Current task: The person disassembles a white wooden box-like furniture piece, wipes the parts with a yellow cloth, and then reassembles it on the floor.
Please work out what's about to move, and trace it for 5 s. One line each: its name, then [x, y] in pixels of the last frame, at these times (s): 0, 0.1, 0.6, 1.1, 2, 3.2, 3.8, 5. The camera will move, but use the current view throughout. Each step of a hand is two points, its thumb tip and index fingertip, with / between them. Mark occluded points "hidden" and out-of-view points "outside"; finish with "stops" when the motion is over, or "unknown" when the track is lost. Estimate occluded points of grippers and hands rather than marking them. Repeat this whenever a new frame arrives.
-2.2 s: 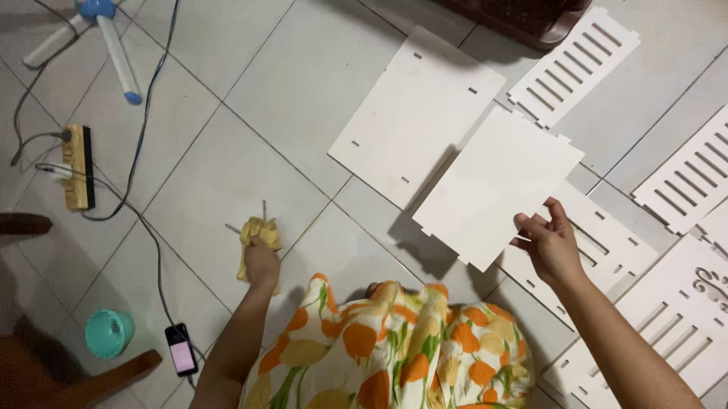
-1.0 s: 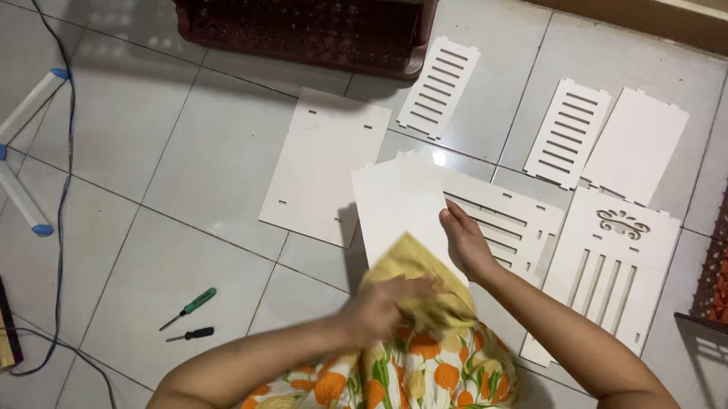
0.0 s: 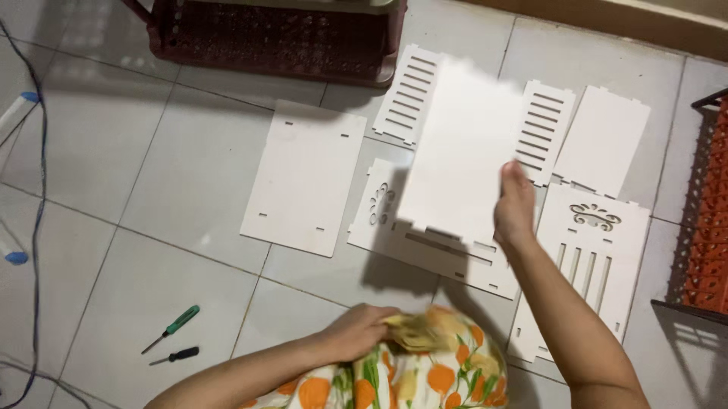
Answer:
yellow cloth: [419, 332] [377, 297] [393, 224] [383, 279] [408, 280] [395, 234] [556, 117] [531, 184]
plain white panel with tabs: [464, 153] [481, 144] [424, 216] [476, 156] [407, 196] [415, 212] [408, 234] [426, 234]
left hand: [383, 327]/[399, 318] [358, 302]/[369, 301] [399, 265]/[411, 228] [345, 268]/[369, 249] [376, 245]/[391, 245] [373, 271]/[374, 235] [372, 286]/[375, 250] [384, 280]/[385, 243]
right hand: [503, 167]/[504, 159] [521, 162]/[517, 145] [466, 208]/[465, 199] [520, 171]/[516, 150] [421, 294]/[410, 275] [391, 263]/[373, 235] [541, 157]/[533, 120] [523, 215]/[525, 181]

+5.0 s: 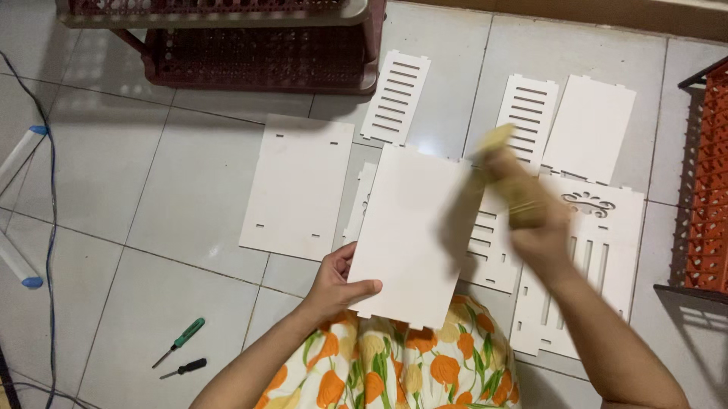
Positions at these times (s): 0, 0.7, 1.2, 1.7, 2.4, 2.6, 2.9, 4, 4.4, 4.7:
yellow cloth: [512, 180] [404, 316] [496, 270] [487, 260] [464, 229] [441, 229] [428, 229] [404, 228] [434, 280] [443, 225]
plain white panel with tabs: [414, 235] [397, 207] [382, 206] [334, 206] [371, 223] [371, 215] stops
left hand: [379, 284]/[379, 248] [363, 258]/[364, 238] [354, 251]/[349, 227] [321, 232]/[308, 214] [368, 239]/[344, 213] [431, 286]/[420, 230] [385, 236]/[392, 223] [331, 190]/[322, 156] [423, 256]/[443, 237] [366, 264]/[379, 256]
right hand: [508, 210]/[505, 177] [408, 358]/[398, 318] [524, 268]/[522, 224] [534, 224]/[512, 227] [485, 219]/[490, 212] [463, 219]/[457, 221] [477, 210]/[470, 218] [477, 215]/[470, 225] [446, 236]/[442, 249] [511, 185]/[499, 191]

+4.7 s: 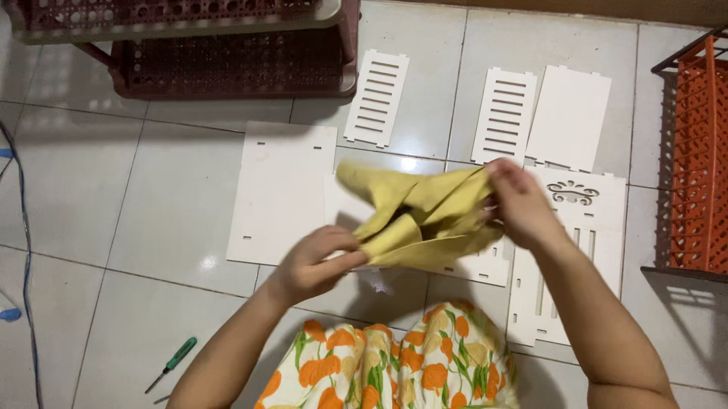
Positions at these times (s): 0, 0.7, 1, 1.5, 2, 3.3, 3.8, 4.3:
yellow cloth: [427, 216] [403, 199] [398, 180] [379, 225] [388, 197] [404, 253] [435, 206] [428, 179]
plain white panel with tabs: [345, 209] [345, 209] [345, 209] [345, 209] [345, 209] [345, 209] [358, 216] [358, 205]
left hand: [351, 261]/[362, 253] [291, 200]/[287, 191] [278, 200]/[272, 193] [261, 215]/[256, 210] [375, 241]/[366, 199] [387, 265]/[391, 241] [346, 246]/[322, 234] [349, 240]/[339, 228]
right hand: [492, 170]/[480, 177] [496, 179]/[485, 182] [520, 168]/[526, 160] [510, 175]/[515, 164] [412, 246]/[397, 210] [426, 234]/[406, 242] [439, 212]/[441, 202] [429, 193]/[434, 179]

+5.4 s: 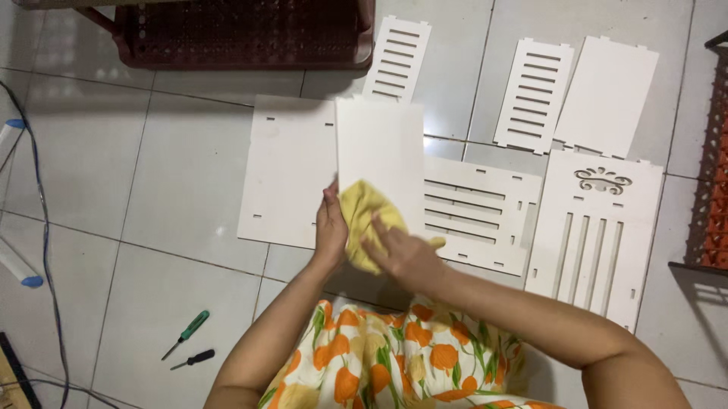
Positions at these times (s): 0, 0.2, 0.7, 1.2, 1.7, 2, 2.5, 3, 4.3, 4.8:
yellow cloth: [373, 225] [382, 331] [382, 228] [436, 174] [422, 174] [395, 206] [420, 162] [390, 224] [490, 236] [489, 238]
plain white panel with tabs: [381, 165] [364, 145] [381, 162] [367, 163] [367, 164] [365, 151] [366, 168] [384, 160] [420, 185] [420, 188]
left hand: [328, 187]/[341, 176] [317, 177]/[329, 161] [336, 193]/[343, 175] [331, 195]/[336, 175] [341, 200]/[344, 182] [338, 191]/[343, 178] [341, 189]/[350, 176] [343, 191]/[348, 177] [387, 241]/[356, 176] [371, 228]/[353, 177]
right hand: [384, 254]/[364, 234] [390, 328]/[377, 318] [381, 259]/[372, 241] [435, 204]/[423, 190] [406, 219]/[405, 209] [396, 250]/[381, 224] [395, 201]/[395, 188] [385, 244]/[381, 232] [463, 201]/[456, 186] [460, 206]/[455, 193]

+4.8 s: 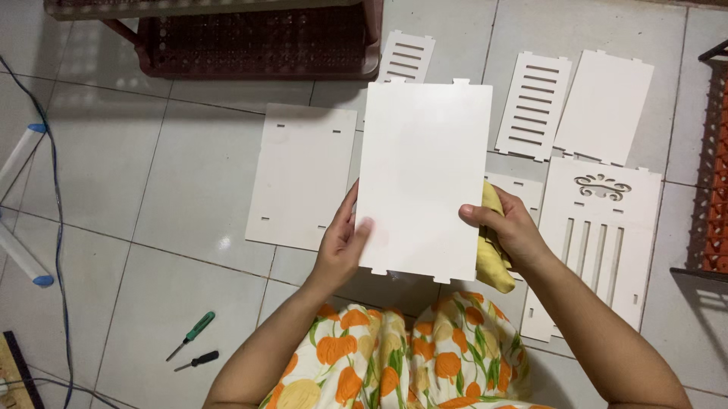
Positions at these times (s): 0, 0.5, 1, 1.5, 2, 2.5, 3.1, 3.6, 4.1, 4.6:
yellow cloth: [493, 241] [477, 240] [349, 278] [401, 156] [345, 271] [449, 152] [496, 156] [508, 160] [497, 167] [374, 230]
plain white panel with tabs: [423, 180] [427, 166] [369, 201] [380, 231] [368, 216] [361, 200] [364, 200] [400, 214] [403, 204] [403, 204]
left hand: [377, 229]/[360, 181] [353, 200]/[368, 183] [413, 243]/[442, 222] [403, 249]/[441, 280] [393, 216]/[389, 243] [392, 238]/[426, 250] [371, 221]/[393, 244] [360, 216]/[371, 226] [314, 199]/[362, 202] [344, 211]/[363, 207]
right hand: [464, 209]/[459, 198] [444, 240]/[452, 216] [369, 300]/[334, 302] [411, 179]/[402, 154] [351, 306]/[336, 288] [461, 183]/[438, 162] [507, 159]/[510, 139] [526, 152]/[525, 138] [513, 159]/[511, 150] [394, 237]/[393, 222]

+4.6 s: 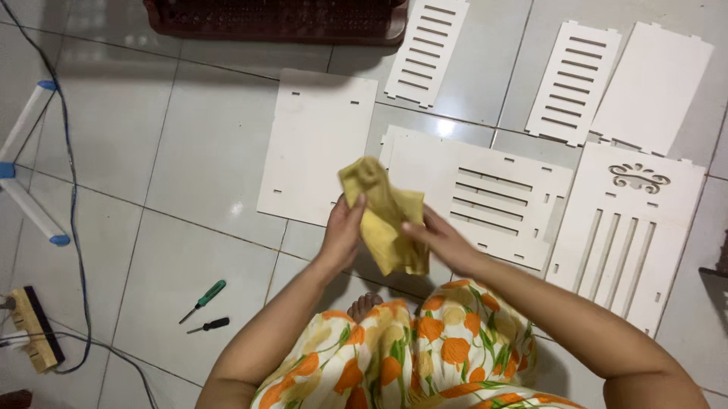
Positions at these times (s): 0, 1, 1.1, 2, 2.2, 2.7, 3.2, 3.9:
yellow cloth: [387, 216] [365, 219] [334, 235] [357, 240] [333, 249] [256, 253] stops
plain white panel with tabs: [421, 182] [421, 182] [421, 182] [421, 182] [421, 182] [416, 190] [408, 197] [430, 189]
left hand: [354, 192]/[374, 186] [341, 192]/[376, 183] [348, 193]/[385, 183] [383, 233]/[409, 250] [332, 225]/[354, 232] [244, 243]/[221, 250] [375, 221]/[365, 197] [382, 205]/[379, 190]
right hand: [408, 221]/[406, 203] [404, 257]/[381, 236] [398, 279]/[367, 249] [343, 303]/[330, 236] [372, 266]/[366, 225] [421, 219]/[456, 199] [423, 220]/[433, 217] [450, 220]/[446, 211]

